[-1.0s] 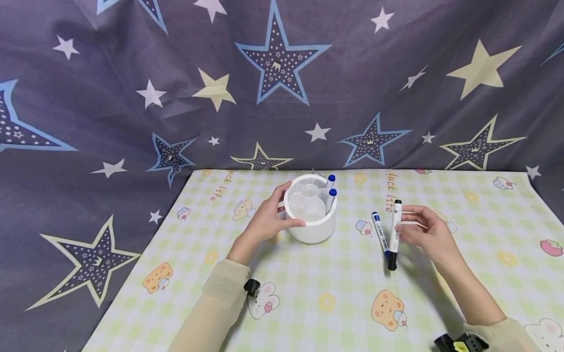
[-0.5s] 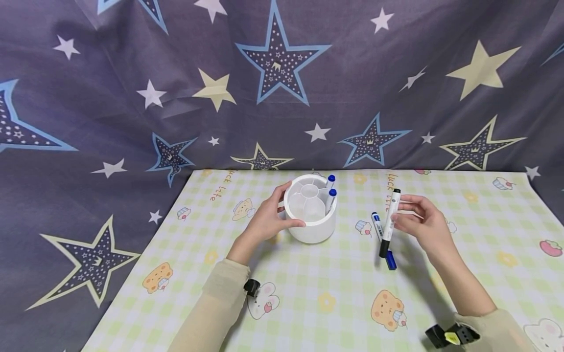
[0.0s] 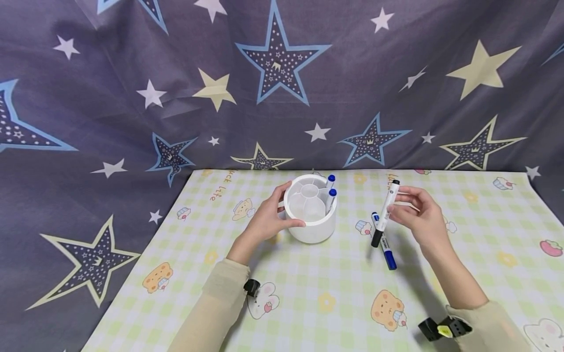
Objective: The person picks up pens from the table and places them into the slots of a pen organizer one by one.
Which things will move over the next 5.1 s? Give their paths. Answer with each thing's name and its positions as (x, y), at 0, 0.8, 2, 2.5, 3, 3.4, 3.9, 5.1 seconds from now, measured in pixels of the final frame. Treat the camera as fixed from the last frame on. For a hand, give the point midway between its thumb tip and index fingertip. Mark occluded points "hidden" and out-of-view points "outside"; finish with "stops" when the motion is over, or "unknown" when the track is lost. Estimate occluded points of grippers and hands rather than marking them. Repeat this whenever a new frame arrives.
white marker with black cap: (385, 213) (374, 198) (354, 171) (341, 162) (332, 158) (327, 161) (321, 166) (299, 185)
right hand: (384, 199) (375, 184) (359, 161) (346, 153) (334, 153) (328, 156) (323, 158) (339, 161)

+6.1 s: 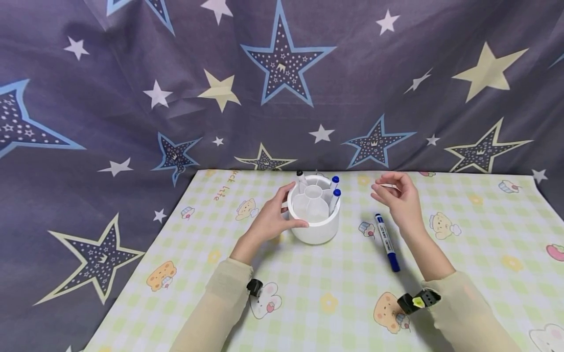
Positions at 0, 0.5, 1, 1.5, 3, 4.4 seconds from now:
white marker with blue cap: (387, 242) (387, 242) (387, 242) (387, 242) (386, 240) (377, 235)
right hand: (370, 181) (376, 192) (376, 205) (375, 216) (374, 221) (364, 217)

